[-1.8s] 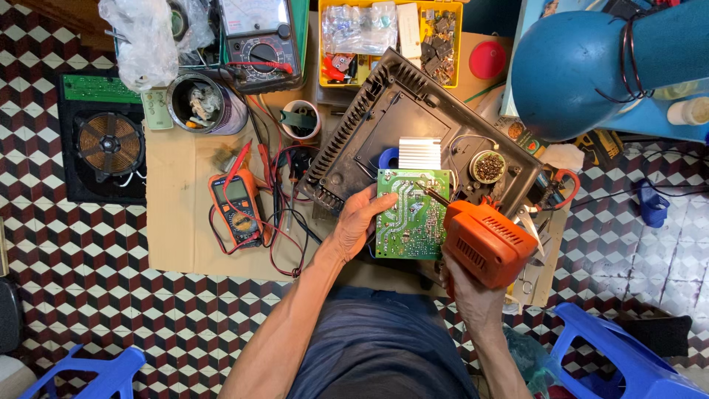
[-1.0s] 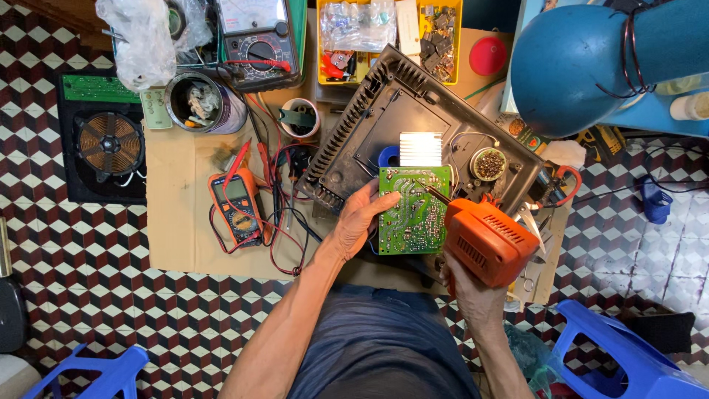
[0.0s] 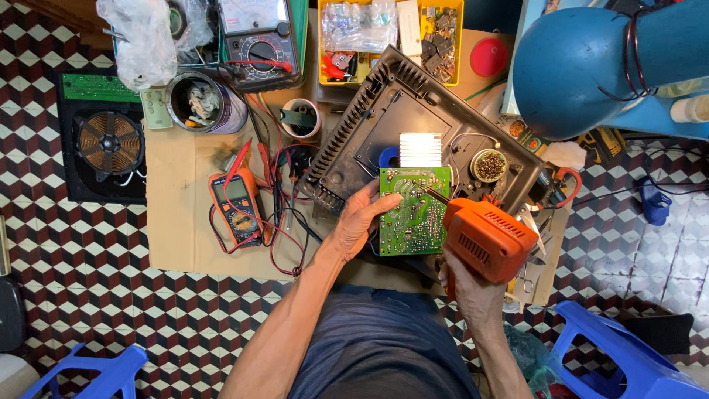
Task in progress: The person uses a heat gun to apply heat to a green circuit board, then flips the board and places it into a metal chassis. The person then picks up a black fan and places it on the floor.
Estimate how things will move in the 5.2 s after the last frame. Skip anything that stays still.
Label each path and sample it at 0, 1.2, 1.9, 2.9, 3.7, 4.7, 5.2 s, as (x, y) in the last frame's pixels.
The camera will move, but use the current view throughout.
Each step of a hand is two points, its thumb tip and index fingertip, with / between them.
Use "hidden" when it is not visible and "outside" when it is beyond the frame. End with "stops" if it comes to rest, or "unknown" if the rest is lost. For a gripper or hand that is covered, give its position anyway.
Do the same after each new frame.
orange soldering gun: (489, 238) (560, 232) (552, 235) (494, 239) (485, 232) stops
right hand: (446, 254)/(449, 247) (520, 226)/(514, 226) (510, 232)/(508, 226) (451, 252)/(453, 245) (445, 247)/(449, 237) stops

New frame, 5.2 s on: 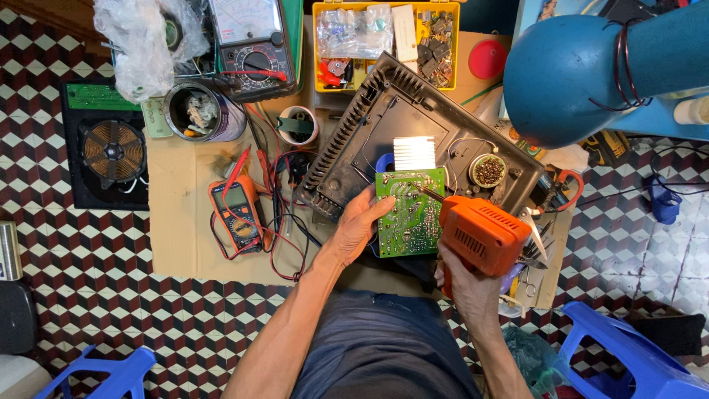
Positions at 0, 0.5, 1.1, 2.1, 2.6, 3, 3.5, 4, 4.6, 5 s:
orange soldering gun: (483, 234) (483, 235) (483, 236) (482, 236) (500, 242) (511, 248) (525, 256) (572, 248) (561, 225) (562, 223)
left hand: (390, 200)/(395, 181) (390, 201)/(394, 180) (390, 201)/(394, 180) (390, 201)/(394, 181) (392, 201)/(392, 179) (378, 191)/(368, 181) (363, 139)/(363, 136) (370, 173)/(375, 155) (392, 173)/(393, 167) (392, 174)/(392, 170)
right hand: (442, 249)/(445, 241) (443, 250)/(446, 241) (443, 250)/(445, 244) (441, 250)/(445, 243) (456, 251)/(460, 246) (465, 256)/(470, 248) (481, 259)/(484, 247) (530, 242)/(536, 232) (520, 223)/(520, 217) (519, 220)/(519, 216)

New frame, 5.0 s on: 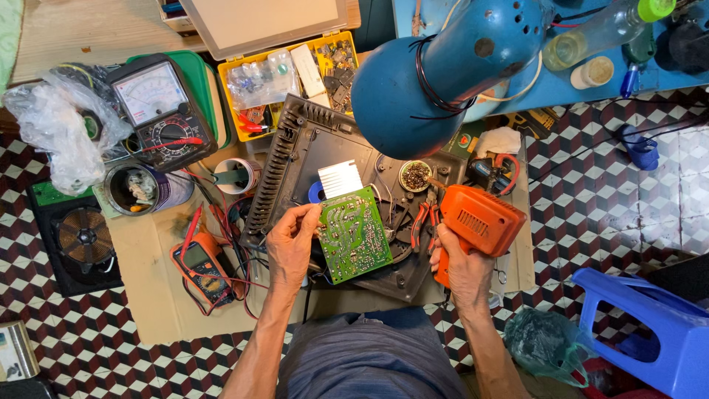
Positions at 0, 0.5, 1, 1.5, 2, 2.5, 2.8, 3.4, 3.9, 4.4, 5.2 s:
orange soldering gun: (481, 222) (480, 223) (481, 225) (480, 224) (480, 225) (488, 229) stops
right hand: (442, 229)/(443, 223) (442, 230)/(445, 224) (443, 232)/(446, 224) (443, 230)/(443, 223) (442, 232)/(445, 223) (448, 234)/(446, 238) (455, 238)/(453, 231) (450, 236)/(446, 240) (450, 236)/(446, 243) (454, 237)/(448, 232) (456, 238)/(453, 231)

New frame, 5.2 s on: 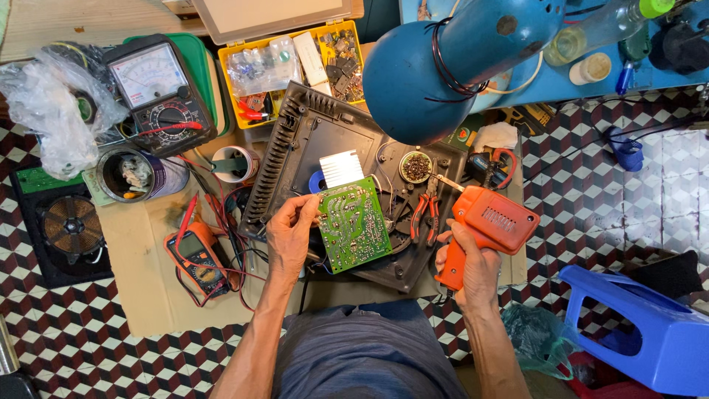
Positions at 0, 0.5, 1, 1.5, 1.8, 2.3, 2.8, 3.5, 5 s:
orange soldering gun: (491, 222) (491, 223) (487, 223) (488, 222) (489, 222) (489, 222) (492, 222) (492, 221) (417, 228)
right hand: (457, 227)/(453, 220) (457, 229)/(452, 222) (454, 229)/(447, 224) (454, 229)/(449, 224) (452, 229)/(451, 229) (452, 228)/(450, 234) (454, 229)/(453, 233) (455, 227)/(451, 224) (383, 247)/(387, 241)

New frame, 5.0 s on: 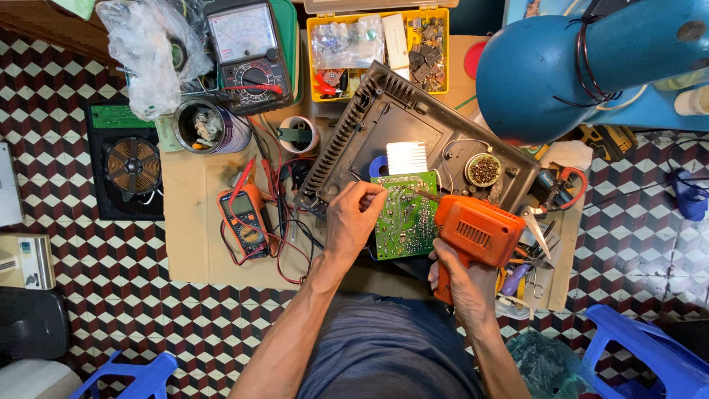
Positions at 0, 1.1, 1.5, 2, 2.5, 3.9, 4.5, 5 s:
orange soldering gun: (477, 232) (474, 230) (473, 231) (474, 231) (474, 231) (474, 232) (542, 252) (542, 258)
left hand: (384, 194)/(379, 191) (388, 194)/(383, 191) (388, 195)/(384, 192) (391, 195)/(387, 193) (392, 196)/(387, 194) (393, 195)/(389, 193) (373, 190)/(371, 176) (361, 184)/(362, 177)
right hand: (438, 244)/(440, 239) (436, 244)/(439, 242) (435, 244)/(438, 242) (436, 245)/(438, 242) (437, 245)/(439, 242) (436, 246)/(438, 244) (494, 251)/(484, 250) (495, 257)/(491, 253)

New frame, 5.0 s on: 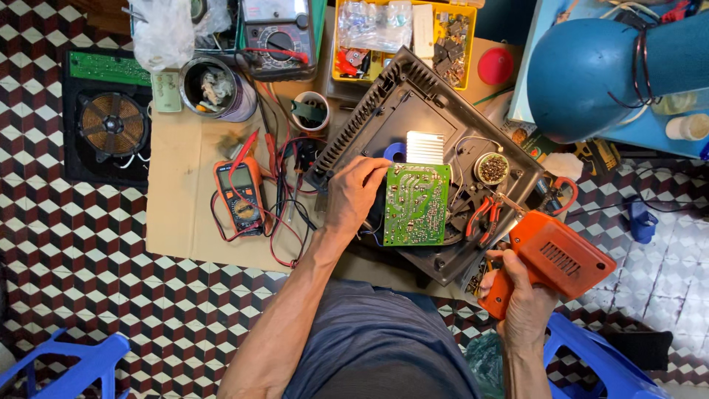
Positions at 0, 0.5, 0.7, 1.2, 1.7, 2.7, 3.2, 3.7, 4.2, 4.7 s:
orange soldering gun: (556, 257) (570, 247) (566, 246) (509, 238) (487, 226) stops
left hand: (385, 168)/(385, 161) (382, 172)/(381, 166) (384, 171)/(381, 166) (394, 177)/(390, 171) (399, 177)/(397, 173) (405, 182)/(404, 177) stops
right hand: (511, 253)/(504, 249) (526, 241)/(524, 239) (524, 241)/(524, 238) (468, 243)/(464, 243) (449, 236)/(448, 238) stops

